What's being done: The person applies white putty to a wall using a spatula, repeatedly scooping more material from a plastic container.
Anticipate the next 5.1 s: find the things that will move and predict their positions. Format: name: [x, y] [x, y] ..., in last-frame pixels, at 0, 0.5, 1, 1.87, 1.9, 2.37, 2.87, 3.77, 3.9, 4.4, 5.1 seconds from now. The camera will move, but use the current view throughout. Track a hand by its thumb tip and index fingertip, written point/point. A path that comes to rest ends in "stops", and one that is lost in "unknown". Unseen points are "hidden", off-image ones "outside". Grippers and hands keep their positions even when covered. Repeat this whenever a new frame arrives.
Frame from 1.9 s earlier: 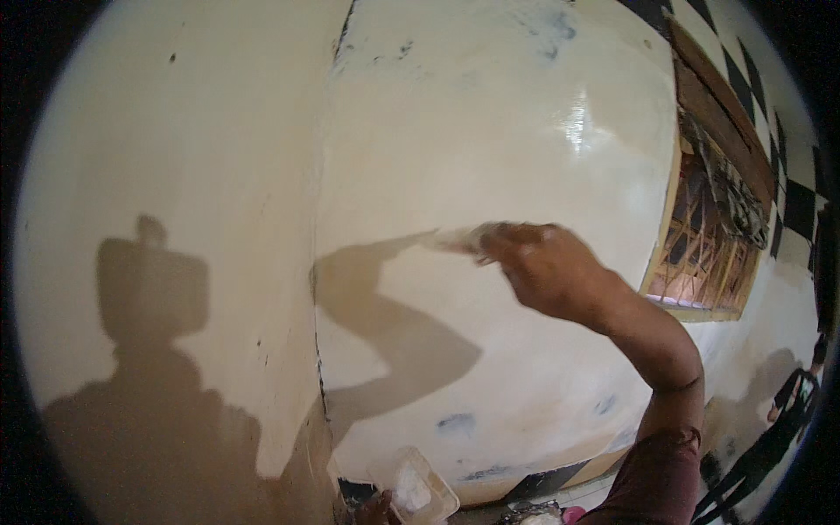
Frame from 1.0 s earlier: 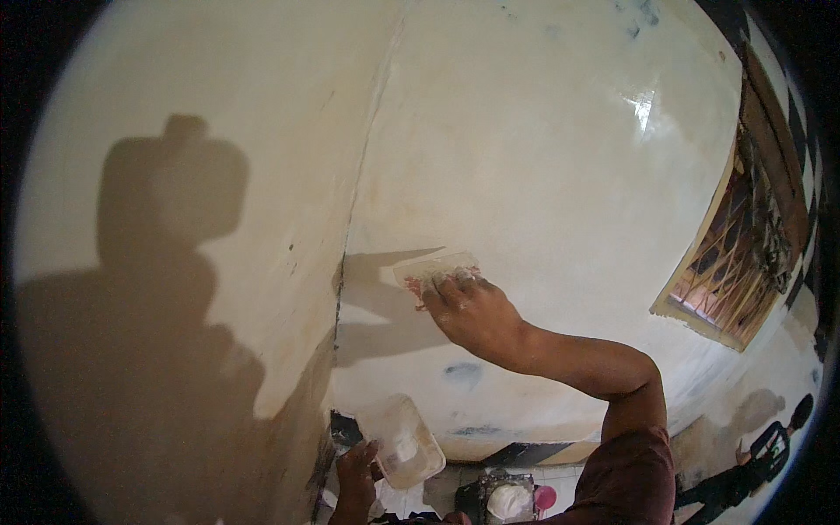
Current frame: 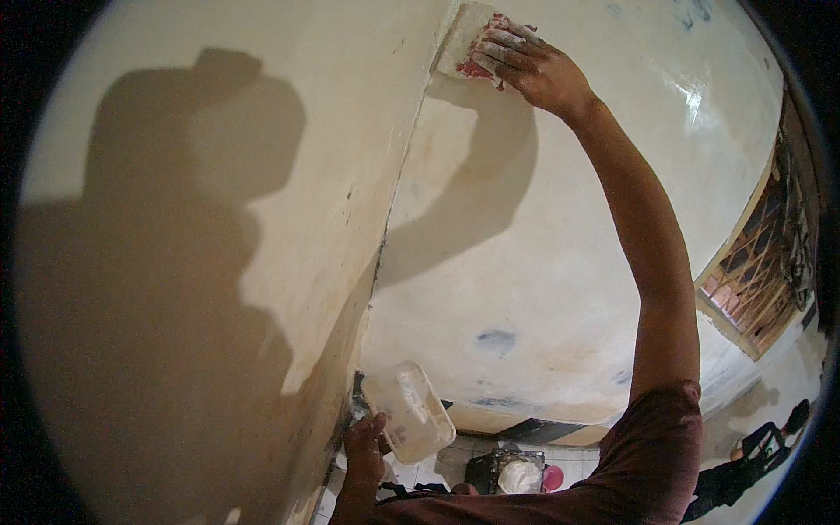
red plastic putty spatula: [480, 47] [526, 47] [477, 7] [472, 70] [472, 73] [469, 114] [453, 155] [459, 295] [454, 297] [442, 167] [509, 129]
left hand: [383, 418]/[387, 412] [382, 421]/[381, 411] [363, 419]/[368, 415] [383, 417]/[388, 412] [383, 417]/[389, 412] [380, 417]/[387, 413] [380, 419]/[376, 406] [380, 423]/[384, 417] [379, 420]/[383, 415] [374, 426]/[379, 422] [369, 426]/[372, 420]
right hand: [502, 76]/[476, 52] [557, 62]/[536, 55] [502, 5]/[501, 4] [511, 5]/[510, 4] [511, 11]/[510, 10] [488, 136]/[465, 113] [441, 175]/[431, 145] [466, 315]/[456, 288] [463, 325]/[445, 304] [453, 206]/[433, 187] [526, 144]/[505, 135]

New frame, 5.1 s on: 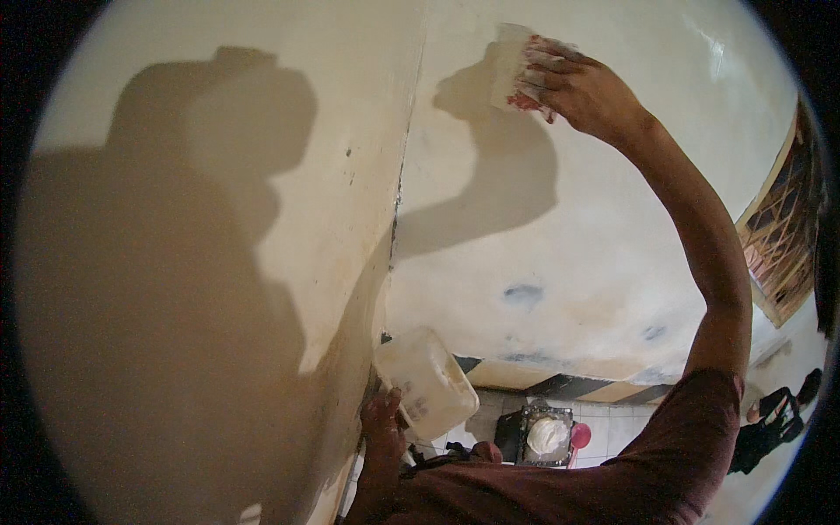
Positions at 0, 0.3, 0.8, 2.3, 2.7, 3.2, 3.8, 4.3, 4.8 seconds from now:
red plastic putty spatula: [522, 72] [485, 146] [437, 242] [507, 244] [592, 310] [595, 373] [602, 389] [593, 391] [610, 375]
clear rectangular plastic putty container: [427, 382] [424, 381] [423, 385] [446, 387] [481, 379] [559, 377] [575, 391] [576, 379] [576, 379]
left hand: [395, 394]/[399, 387] [390, 390]/[398, 384] [393, 389]/[401, 387] [416, 393]/[421, 386] [455, 385]/[455, 378] [546, 378]/[541, 369] [565, 390]/[564, 374] [565, 378]/[561, 363] [566, 380]/[562, 364]
right hand: [542, 88]/[518, 79] outside [434, 267]/[422, 239] [505, 264]/[500, 240] [596, 334]/[594, 325] [605, 384]/[603, 388] [607, 401]/[608, 399] [600, 405]/[602, 395] [612, 387]/[614, 385]

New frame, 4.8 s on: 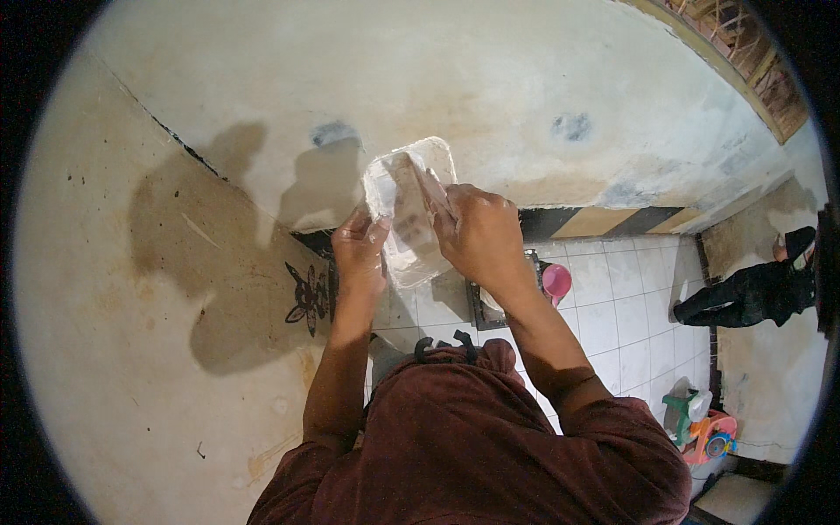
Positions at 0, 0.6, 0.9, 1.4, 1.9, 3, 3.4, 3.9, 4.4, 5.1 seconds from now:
red plastic putty spatula: [432, 193] [441, 194] [442, 195] [436, 196] [417, 207] [415, 206] [426, 197] [454, 166] [486, 159] [440, 249]
clear rectangular plastic putty container: [411, 213] [417, 213] [414, 209] [409, 211] [414, 214] [415, 205] [427, 207] [425, 222] [410, 197] [359, 291]
left hand: [386, 220]/[380, 200] [389, 222]/[379, 196] [388, 223]/[376, 194] [389, 224]/[376, 199] [387, 224]/[378, 202] [371, 208]/[366, 187] [382, 219]/[377, 186] [395, 232]/[378, 192] [382, 222]/[361, 190] [340, 306]/[344, 300]
right hand: [443, 211]/[454, 206] [450, 207]/[463, 203] [456, 201]/[465, 206] [454, 198]/[455, 199] [437, 209]/[446, 210] [428, 215]/[429, 216] [436, 209]/[435, 210] [469, 194]/[461, 197] [504, 183]/[499, 175] [453, 260]/[450, 254]

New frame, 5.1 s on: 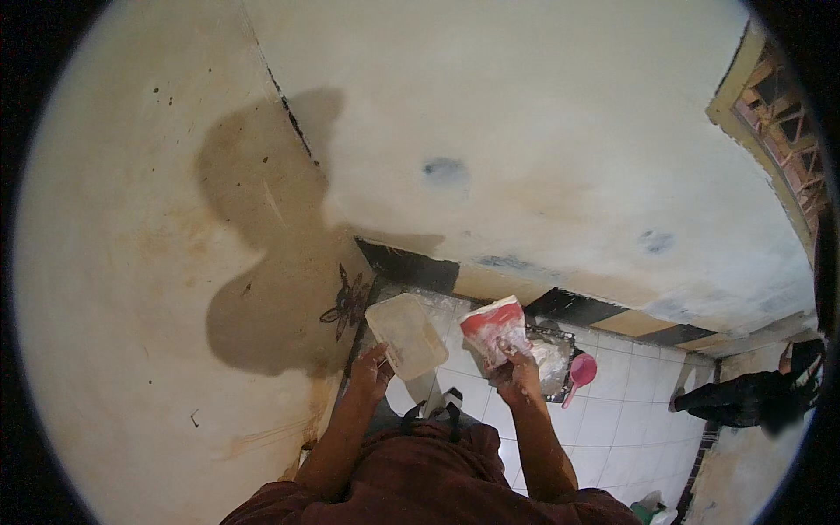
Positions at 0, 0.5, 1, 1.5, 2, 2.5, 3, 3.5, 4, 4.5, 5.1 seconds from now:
red plastic putty spatula: [496, 329] [420, 245] [323, 137] [335, 138] [350, 139] [342, 131] [332, 129] [329, 116] [336, 149] [352, 154] [334, 155]
clear rectangular plastic putty container: [406, 336] [346, 311] [344, 310] [346, 318] [337, 316] [332, 318] [336, 320] [330, 323] [327, 324] [340, 325] [324, 333]
left hand: [384, 345]/[389, 337] [328, 321]/[332, 315] [325, 323]/[327, 313] [327, 329]/[331, 320] [319, 329]/[324, 318] [314, 333]/[320, 320] [317, 337]/[321, 324] [311, 338]/[318, 325] [307, 339]/[314, 325] [318, 341]/[324, 327] [302, 344]/[313, 334]
right hand: [504, 346]/[504, 337] [424, 257]/[433, 249] [343, 148]/[325, 142] [351, 164]/[340, 160] [357, 167]/[342, 158] [347, 167]/[343, 158] [344, 162]/[345, 161] [347, 144]/[332, 139] [344, 185]/[334, 176] [353, 193]/[334, 169] [330, 179]/[324, 166]

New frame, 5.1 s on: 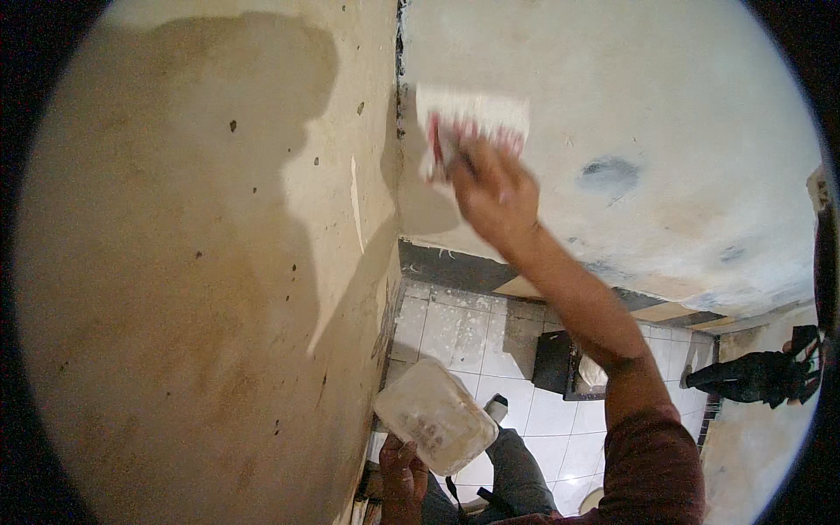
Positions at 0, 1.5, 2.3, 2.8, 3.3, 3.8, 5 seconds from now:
red plastic putty spatula: [472, 131] [415, 39] [436, 162] [420, 168] [509, 102] [500, 202] [495, 310]
left hand: [414, 445]/[408, 416] [413, 444]/[406, 416] [422, 445]/[411, 419] [418, 447]/[410, 418] [421, 445]/[409, 417] [421, 451]/[410, 426] [425, 456]/[413, 434]
right hand: [459, 175]/[452, 150] [437, 59]/[431, 47] [447, 210]/[436, 192] [440, 220]/[425, 200] [508, 160]/[499, 134] [485, 242]/[481, 219] [483, 331]/[480, 317]

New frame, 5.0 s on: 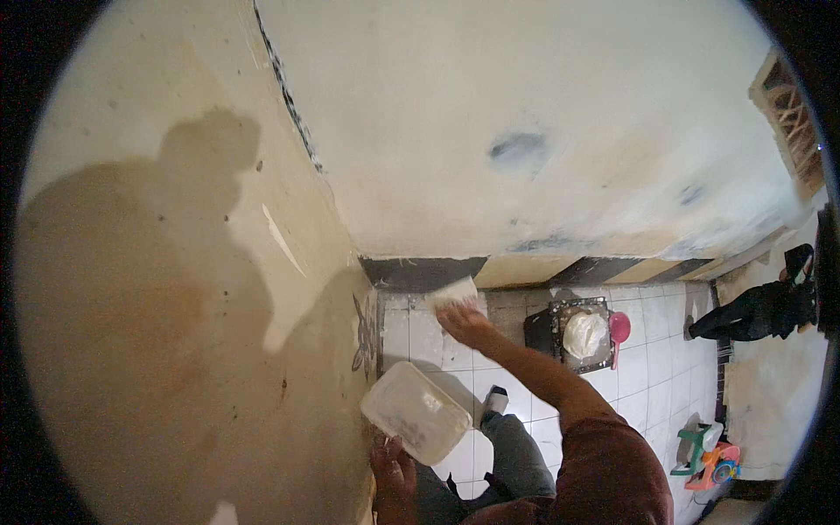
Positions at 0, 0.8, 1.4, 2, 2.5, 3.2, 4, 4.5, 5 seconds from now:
red plastic putty spatula: [455, 299] [591, 325] [569, 329] [571, 312] [556, 323] [576, 301] [569, 316] [582, 319] [582, 320]
clear rectangular plastic putty container: [416, 412] [523, 326] [529, 341] [524, 323] [527, 315] [518, 312] [518, 307] [512, 298] [510, 287]
left hand: [409, 443]/[394, 424] [498, 353]/[487, 330] [516, 365]/[502, 323] [510, 349]/[494, 306] [520, 341]/[501, 300] [497, 332]/[483, 293] [505, 331]/[479, 297] [502, 326]/[473, 293] [489, 315]/[470, 290]
right hand: [449, 322]/[442, 309] [613, 331]/[606, 322] [586, 336]/[587, 329] [589, 321]/[586, 313] [568, 337]/[566, 329] [601, 302]/[591, 298] [579, 331]/[573, 327] [593, 333]/[583, 329] [592, 337]/[580, 336]

